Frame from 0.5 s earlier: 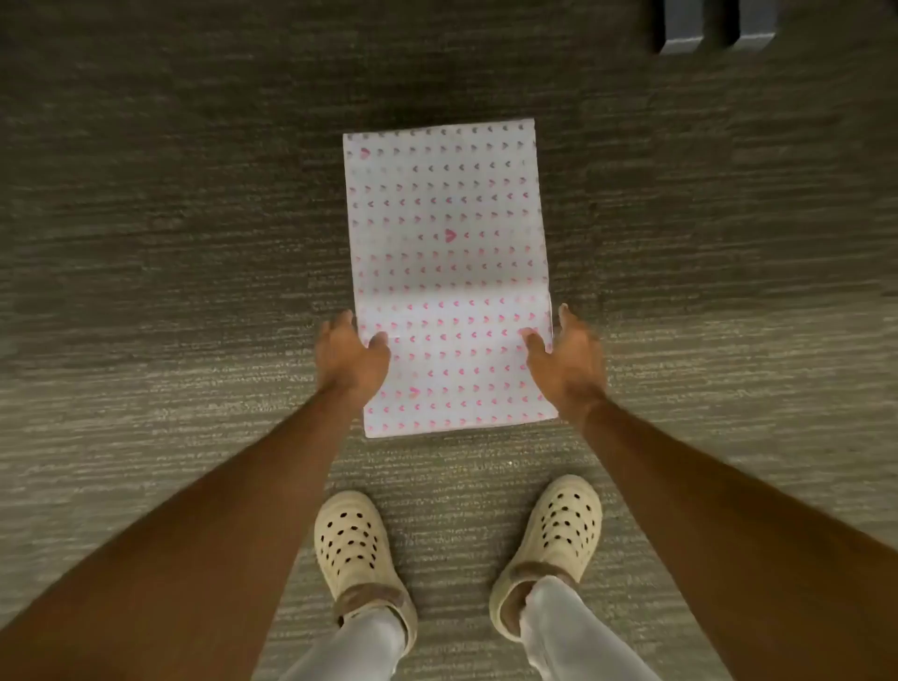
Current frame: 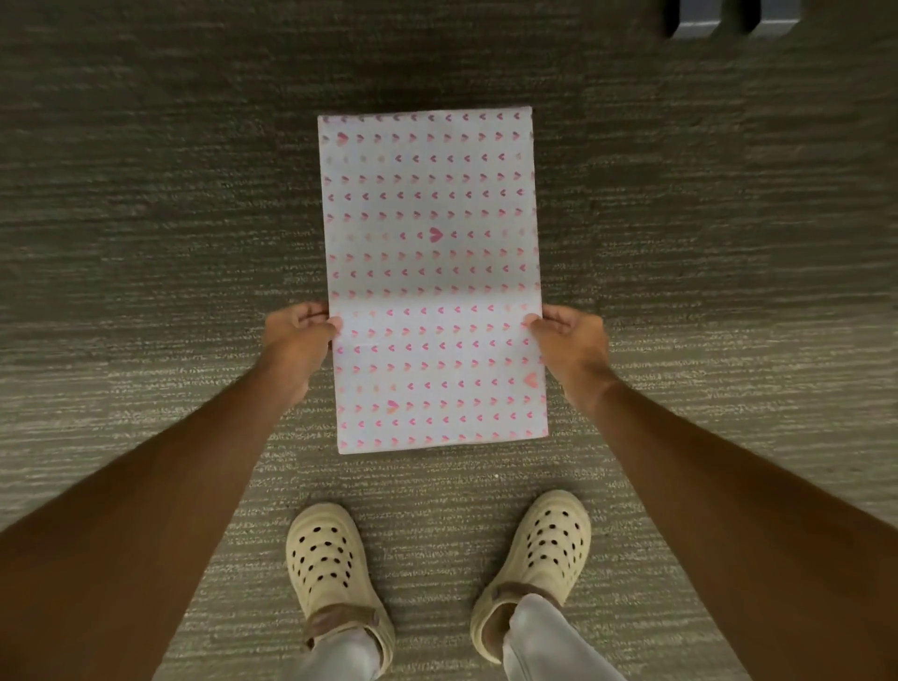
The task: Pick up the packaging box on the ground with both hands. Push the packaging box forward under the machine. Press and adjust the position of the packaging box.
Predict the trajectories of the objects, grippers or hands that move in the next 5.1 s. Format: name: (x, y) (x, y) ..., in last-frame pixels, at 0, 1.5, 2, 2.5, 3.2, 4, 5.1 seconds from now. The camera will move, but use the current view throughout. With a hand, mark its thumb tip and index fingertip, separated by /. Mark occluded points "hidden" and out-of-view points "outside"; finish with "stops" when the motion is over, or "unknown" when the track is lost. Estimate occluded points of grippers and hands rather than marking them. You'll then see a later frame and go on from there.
white box with pink hearts: (435, 281) (558, 98) (547, 3) outside outside outside outside
left hand: (336, 324)/(330, 313) (414, 123)/(422, 101) (425, 6)/(431, 1) outside outside outside outside
right hand: (529, 318)/(530, 310) (675, 139)/(677, 138) (656, 7)/(649, 26) outside outside outside outside

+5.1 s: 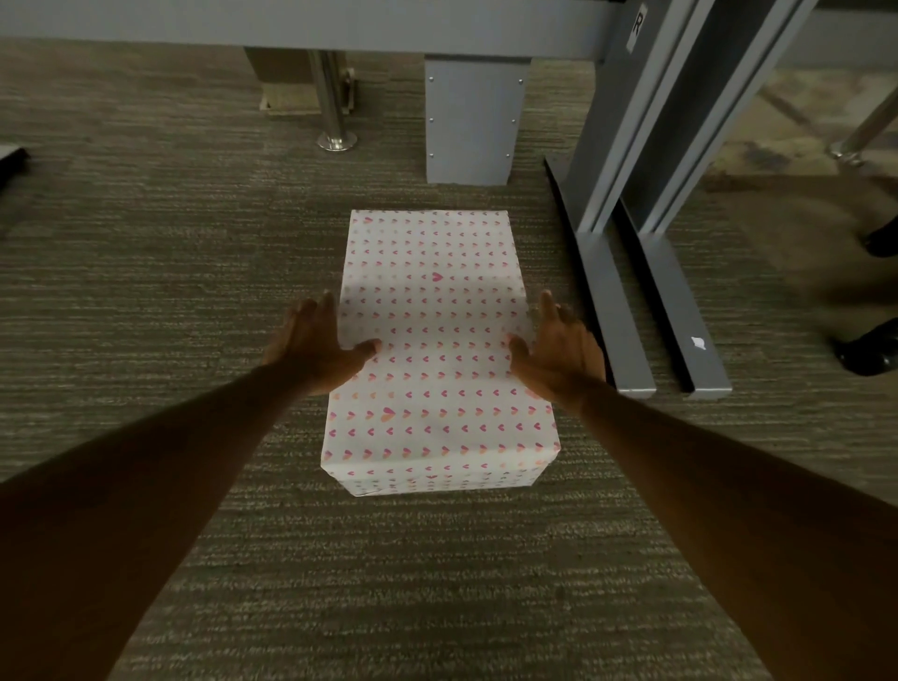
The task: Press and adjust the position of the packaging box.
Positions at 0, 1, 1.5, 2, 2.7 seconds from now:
white box with pink hearts: (436, 348) (462, 312) (511, 293) (533, 289) (537, 286)
right hand: (507, 338)/(543, 292) (544, 296)/(547, 304) (584, 272)/(599, 275) (600, 266)/(608, 269) (608, 262)/(611, 265)

